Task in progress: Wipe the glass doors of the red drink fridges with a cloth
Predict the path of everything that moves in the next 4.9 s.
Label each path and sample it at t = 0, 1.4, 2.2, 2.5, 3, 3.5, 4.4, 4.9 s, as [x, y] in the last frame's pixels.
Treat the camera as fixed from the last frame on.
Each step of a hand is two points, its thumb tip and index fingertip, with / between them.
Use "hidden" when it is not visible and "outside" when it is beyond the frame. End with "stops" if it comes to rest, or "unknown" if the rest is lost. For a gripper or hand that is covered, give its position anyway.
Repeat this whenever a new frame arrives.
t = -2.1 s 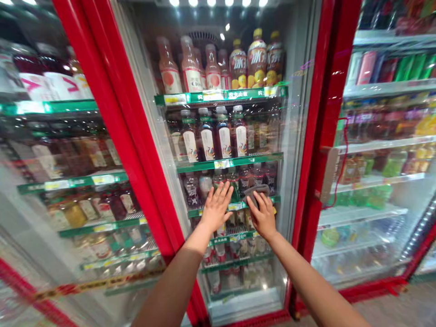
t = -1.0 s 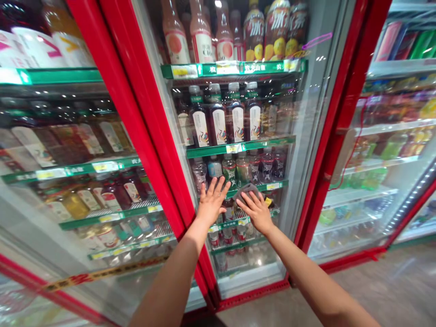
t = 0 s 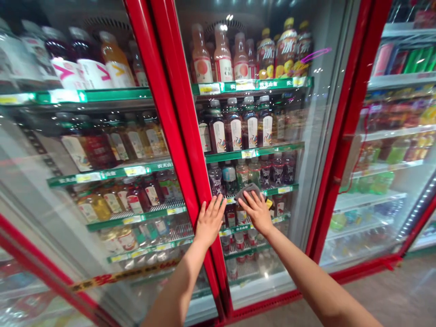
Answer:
gray cleaning cloth with yellow tag: [250, 196] [223, 195] [216, 217] [215, 208] [225, 205] [229, 215] [246, 216] [260, 215]
left hand: [221, 221]/[225, 201] [208, 234]/[207, 212] [207, 244]/[200, 221] [210, 243]/[203, 220] [211, 238]/[208, 217] [211, 235]/[212, 214] [212, 235]/[211, 213] [239, 235]/[244, 213]
right hand: [252, 209]/[239, 201] [226, 204]/[216, 195] [218, 225]/[205, 221] [216, 218]/[204, 212] [227, 217]/[215, 210] [228, 227]/[215, 223] [248, 225]/[234, 221] [264, 224]/[252, 220]

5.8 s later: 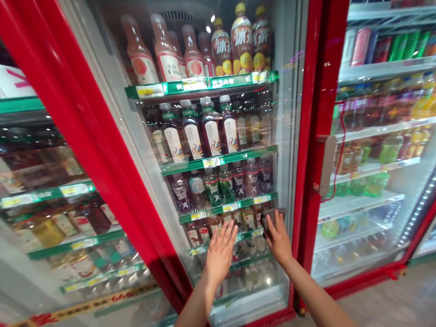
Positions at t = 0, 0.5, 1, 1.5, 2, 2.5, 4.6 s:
gray cleaning cloth with yellow tag: [272, 222] [286, 224] [293, 231] [293, 237] [285, 241] [273, 241] [229, 255]
left hand: [233, 247]/[238, 227] [238, 237]/[241, 224] [239, 237]/[242, 224] [240, 238]/[243, 224] [239, 239]/[243, 225] [239, 239]/[243, 226] [171, 297]/[183, 269]
right hand: [270, 231]/[267, 217] [283, 232]/[286, 216] [292, 237]/[296, 218] [292, 234]/[303, 220] [284, 240]/[295, 228] [276, 255]/[267, 236] [231, 266]/[215, 265]

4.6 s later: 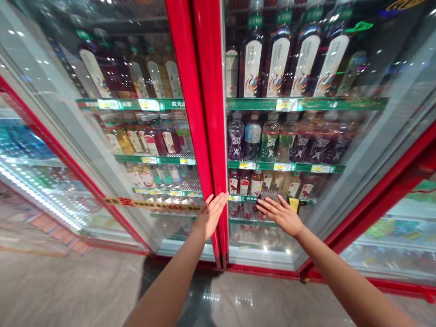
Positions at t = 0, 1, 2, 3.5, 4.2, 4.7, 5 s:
gray cleaning cloth with yellow tag: [271, 202] [224, 186] [224, 193] [230, 196] [233, 199] [236, 199] [237, 196]
left hand: [214, 215]/[229, 197] [208, 218]/[209, 198] [210, 218]/[208, 202] [246, 202]/[237, 193] [238, 205]/[238, 197] [243, 204]/[243, 196] [247, 198]/[243, 191]
right hand: [270, 211]/[256, 205] [228, 197]/[216, 191] [226, 206]/[216, 201] [264, 206]/[260, 197] [276, 208]/[273, 209] stops

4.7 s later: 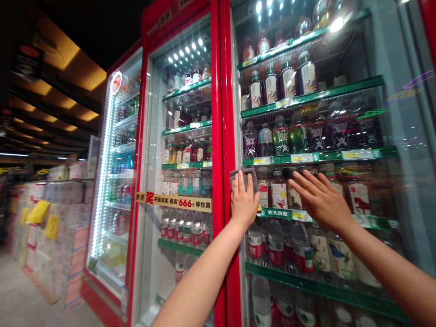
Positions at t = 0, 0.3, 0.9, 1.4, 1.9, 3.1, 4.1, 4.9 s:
gray cleaning cloth with yellow tag: [244, 181] [244, 173] [246, 172] [252, 165] [249, 169] [296, 156] [312, 158] [404, 188]
left hand: [255, 194]/[251, 176] [258, 182]/[249, 164] [262, 180]/[257, 164] [266, 176]/[262, 159] [263, 181]/[262, 164] [310, 174]/[313, 155] [334, 178]/[337, 156] [417, 217]/outside
right hand: [300, 195]/[289, 181] [299, 195]/[288, 180] [305, 194]/[292, 180] [311, 191]/[300, 174] [357, 211]/[339, 194] [365, 211]/[347, 194] outside/[430, 200] outside

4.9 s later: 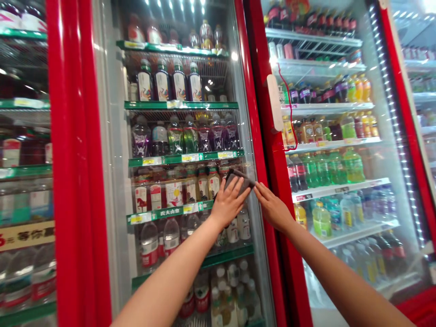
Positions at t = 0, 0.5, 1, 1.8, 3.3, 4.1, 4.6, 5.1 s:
gray cleaning cloth with yellow tag: [238, 184] [252, 177] [259, 183] [238, 170] [177, 190] [174, 200] [153, 204] [111, 211]
left hand: [243, 201]/[250, 186] [256, 192]/[262, 178] [264, 199]/[271, 187] [247, 190]/[251, 173] [192, 207]/[191, 189] [179, 217]/[181, 197] [160, 222]/[162, 202] [133, 220]/[114, 204]
right hand: [265, 202]/[251, 188] [274, 198]/[266, 178] [282, 200]/[271, 183] [278, 205]/[264, 188] [233, 223]/[217, 208] [209, 227]/[196, 215] [210, 228]/[196, 217] [210, 230]/[197, 219]

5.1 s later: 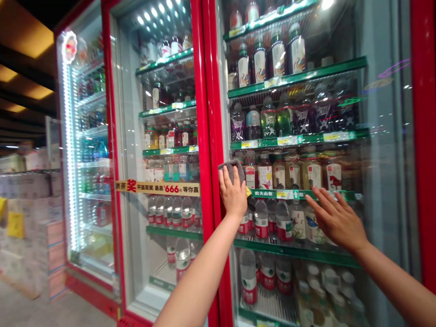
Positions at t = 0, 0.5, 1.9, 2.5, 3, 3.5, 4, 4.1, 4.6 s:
gray cleaning cloth with yellow tag: [232, 174] [234, 180] [220, 205] [235, 202] [246, 194] [263, 192] [272, 183] [269, 187] [279, 192]
left hand: [243, 185]/[236, 169] [251, 193]/[241, 174] [229, 221]/[228, 202] [246, 216]/[240, 197] [256, 207]/[252, 188] [269, 210]/[272, 190] [275, 202]/[284, 182] [273, 205]/[283, 186] [280, 212]/[293, 195]
right hand: [316, 212]/[307, 197] [316, 212]/[307, 198] [315, 216]/[307, 197] [314, 216]/[307, 198] [314, 215]/[307, 197] [315, 211]/[306, 195] [316, 209]/[305, 193] [317, 209]/[304, 193] [328, 207]/[317, 192]

